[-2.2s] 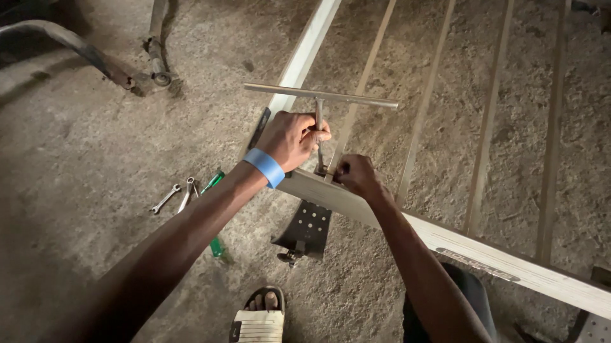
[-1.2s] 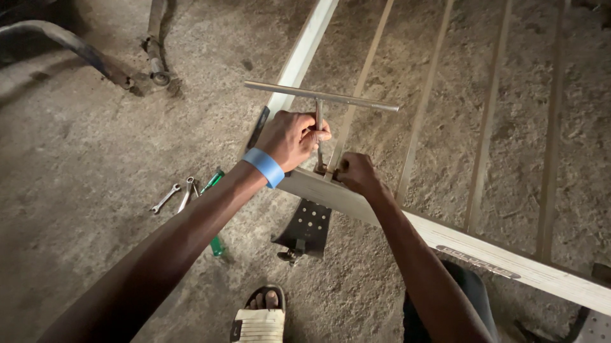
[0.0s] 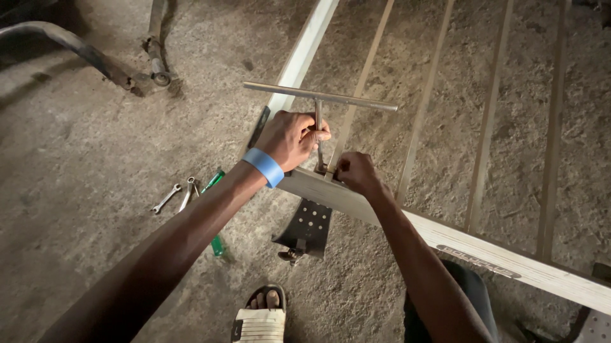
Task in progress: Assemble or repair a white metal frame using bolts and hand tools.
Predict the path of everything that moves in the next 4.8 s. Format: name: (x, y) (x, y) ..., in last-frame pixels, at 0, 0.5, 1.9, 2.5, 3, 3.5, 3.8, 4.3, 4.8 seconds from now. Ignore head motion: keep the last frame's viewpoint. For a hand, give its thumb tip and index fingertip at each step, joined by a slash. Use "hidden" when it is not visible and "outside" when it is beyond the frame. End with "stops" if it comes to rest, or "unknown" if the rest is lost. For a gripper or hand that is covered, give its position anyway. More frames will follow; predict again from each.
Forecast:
T-handle socket wrench: (318, 111) (315, 109) (317, 112) (317, 111) (318, 113) (317, 112) (319, 112) (319, 117) (330, 109)
left hand: (328, 134)/(325, 133) (326, 132)/(323, 133) (327, 135)/(325, 134) (326, 134)/(324, 133) (327, 135)/(326, 134) (327, 135)/(325, 134) (328, 136)/(327, 135) (329, 134)/(327, 135) (341, 132)/(341, 133)

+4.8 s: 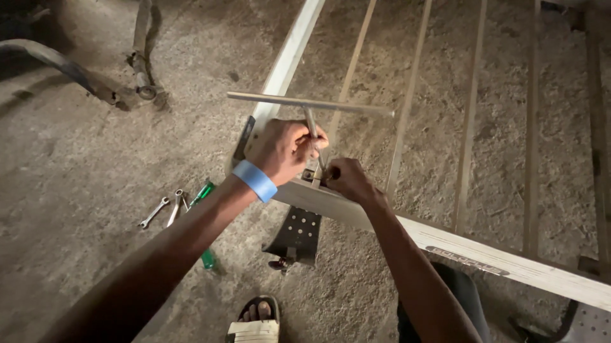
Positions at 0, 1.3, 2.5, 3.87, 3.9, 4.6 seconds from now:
T-handle socket wrench: (310, 120) (343, 141) (329, 132) (326, 125) (325, 122) (266, 74)
left hand: (322, 142)/(323, 143) (343, 156)/(339, 157) (346, 148)/(325, 147) (334, 149)/(328, 147) (333, 148)/(327, 146) (287, 102)/(286, 102)
right hand: (329, 182)/(331, 177) (322, 164)/(331, 174) stops

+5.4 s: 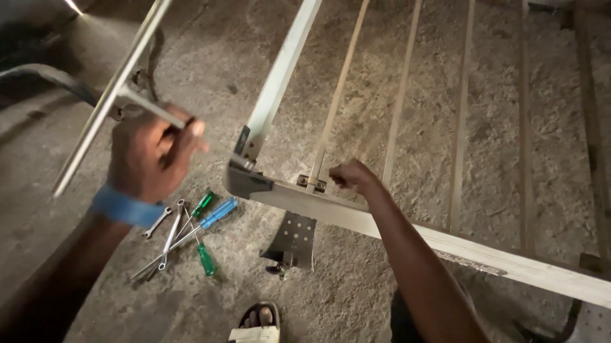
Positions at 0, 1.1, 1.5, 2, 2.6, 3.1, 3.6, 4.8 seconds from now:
T-handle socket wrench: (141, 102) (223, 293) (186, 295) stops
small bolt with nut: (332, 174) (297, 218) (291, 226) (289, 209) (283, 204) (299, 204) (300, 208) (303, 219)
left hand: (196, 125)/(195, 130) (239, 284)/(235, 280) (289, 244)/(288, 221) (283, 215)/(283, 204) (280, 208)/(282, 198) (287, 215)/(290, 199) (286, 217)/(287, 206) (288, 224)/(285, 219)
right hand: (328, 172)/(330, 178) (300, 213)/(298, 217) (293, 229)/(295, 224) (311, 217)/(304, 208) (320, 201)/(308, 199) (314, 215)/(316, 199) (312, 220)/(313, 203) (319, 217)/(320, 239)

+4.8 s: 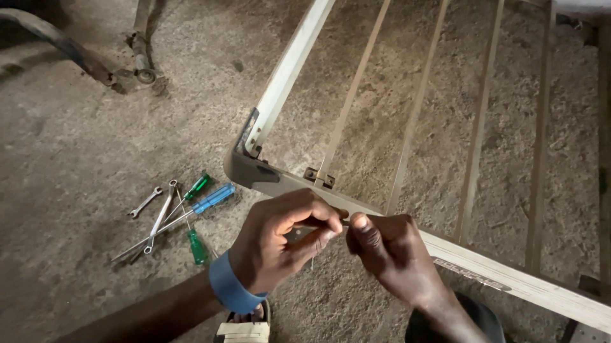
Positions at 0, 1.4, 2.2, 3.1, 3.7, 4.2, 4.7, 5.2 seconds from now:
T-handle socket wrench: (234, 300) (234, 300) (234, 300) (245, 232) (309, 148) (311, 141) (305, 105) (326, 122)
small bolt with nut: (345, 222) (341, 210) (219, 219) (240, 224) (254, 227) stops
left hand: (332, 227)/(331, 222) (330, 222)/(331, 217) (220, 229)/(222, 225) (246, 256)/(245, 260) (317, 156)/(323, 156) (317, 151)/(325, 147) (315, 145)/(319, 142) (335, 159)/(338, 161)
right hand: (358, 220)/(352, 242) (352, 218)/(347, 226) (352, 211)/(353, 213) (372, 188)/(368, 185) (387, 178)/(380, 170) (384, 175)/(380, 164) (284, 128)/(291, 104) (333, 87)/(301, 118)

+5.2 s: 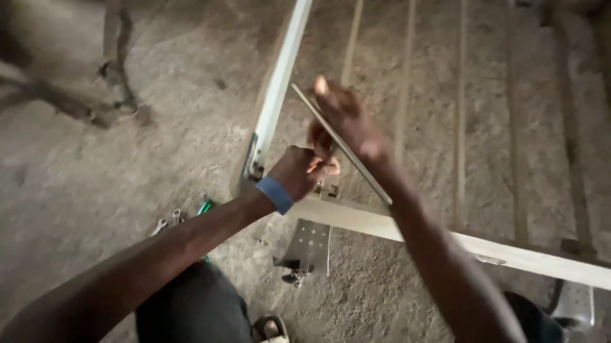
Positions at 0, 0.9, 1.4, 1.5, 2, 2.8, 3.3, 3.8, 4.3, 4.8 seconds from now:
T-handle socket wrench: (333, 149) (295, 127) (310, 137) (308, 129) (322, 136) (321, 139) (299, 131) (301, 152) (296, 143) (310, 148)
left hand: (332, 167)/(336, 167) (325, 166)/(330, 163) (335, 163)/(336, 162) (334, 160)/(333, 163) (330, 167)/(334, 165) (327, 162)/(331, 164) (316, 156)/(317, 157) (316, 159)/(323, 151) (313, 160)/(318, 158) (314, 157)/(322, 154)
right hand: (326, 102)/(297, 135) (291, 156)/(306, 120) (311, 96)/(314, 94) (307, 115)/(316, 96) (330, 87)/(325, 89) (330, 101)/(328, 92) (335, 115)/(318, 111) (326, 145)/(324, 142) (322, 144)/(318, 127) (326, 119)/(312, 114)

